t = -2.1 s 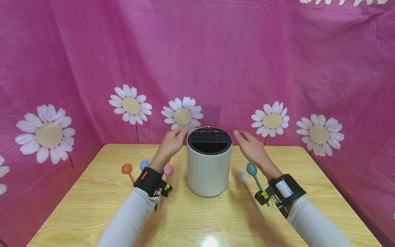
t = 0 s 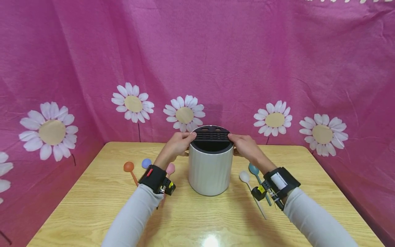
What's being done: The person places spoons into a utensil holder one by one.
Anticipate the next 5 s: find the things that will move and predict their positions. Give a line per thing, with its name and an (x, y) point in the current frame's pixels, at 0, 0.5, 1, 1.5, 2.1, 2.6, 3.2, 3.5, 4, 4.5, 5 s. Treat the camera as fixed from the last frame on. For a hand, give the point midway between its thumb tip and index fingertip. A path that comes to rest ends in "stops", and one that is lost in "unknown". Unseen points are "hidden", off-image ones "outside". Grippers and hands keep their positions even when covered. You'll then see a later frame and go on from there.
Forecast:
white plastic spoon: (251, 191) (251, 191) (251, 191) (251, 191) (251, 191) (251, 191) (252, 191) (252, 191) (252, 188) (253, 172) (250, 153)
right hand: (230, 135) (239, 135) (243, 150) (248, 168) (250, 183) (252, 186) (252, 185) (252, 185) (252, 179) (252, 166) (249, 148)

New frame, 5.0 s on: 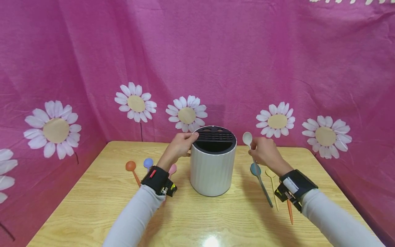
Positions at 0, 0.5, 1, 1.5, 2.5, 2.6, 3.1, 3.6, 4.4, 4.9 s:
white plastic spoon: (252, 154) (249, 136) (243, 115) (238, 109) (226, 128) (226, 130) (221, 134) (220, 135) (219, 138) (218, 139)
right hand: (251, 150) (248, 133) (244, 115) (239, 111) (227, 131) (227, 132) (222, 138) (221, 142) (219, 144) (218, 146)

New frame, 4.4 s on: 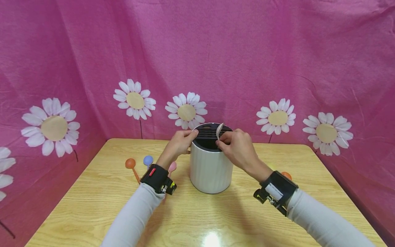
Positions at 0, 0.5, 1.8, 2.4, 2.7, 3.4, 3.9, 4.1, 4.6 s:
right hand: (219, 142) (218, 143) (225, 135) (234, 133) (239, 133) (252, 147) (259, 168) (259, 171) (261, 173)

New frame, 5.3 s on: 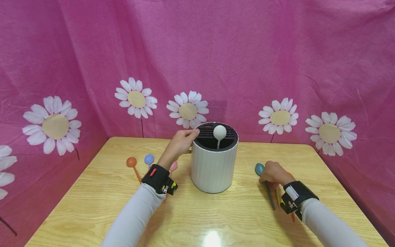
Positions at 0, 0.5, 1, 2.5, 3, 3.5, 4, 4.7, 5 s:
teal plastic spoon: (266, 183) (267, 184) (267, 182) (262, 162) (259, 151) (260, 138) (250, 123) (234, 112) (232, 112)
right hand: (264, 178) (265, 178) (264, 178) (259, 157) (257, 147) (257, 135) (250, 122) (235, 113) (232, 113)

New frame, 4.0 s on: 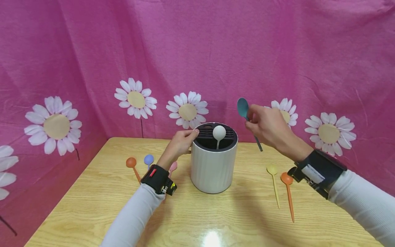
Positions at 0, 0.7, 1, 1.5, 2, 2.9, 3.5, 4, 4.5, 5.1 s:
teal plastic spoon: (249, 123) (233, 111) (231, 112) (229, 115) (226, 119) (223, 128) (221, 132) (219, 135) (219, 135) (209, 143)
right hand: (249, 122) (234, 113) (231, 114) (229, 117) (227, 119) (223, 134) (222, 139) (221, 144) stops

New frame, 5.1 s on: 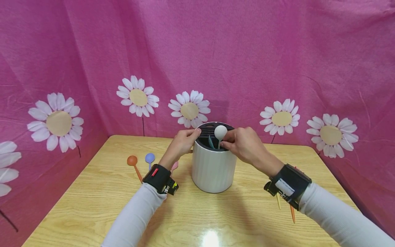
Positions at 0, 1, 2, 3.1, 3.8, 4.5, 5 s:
yellow plastic spoon: (278, 199) (278, 199) (278, 199) (278, 199) (273, 181) (273, 181) (270, 179)
right hand: (222, 143) (233, 131) (269, 151) (273, 176) stops

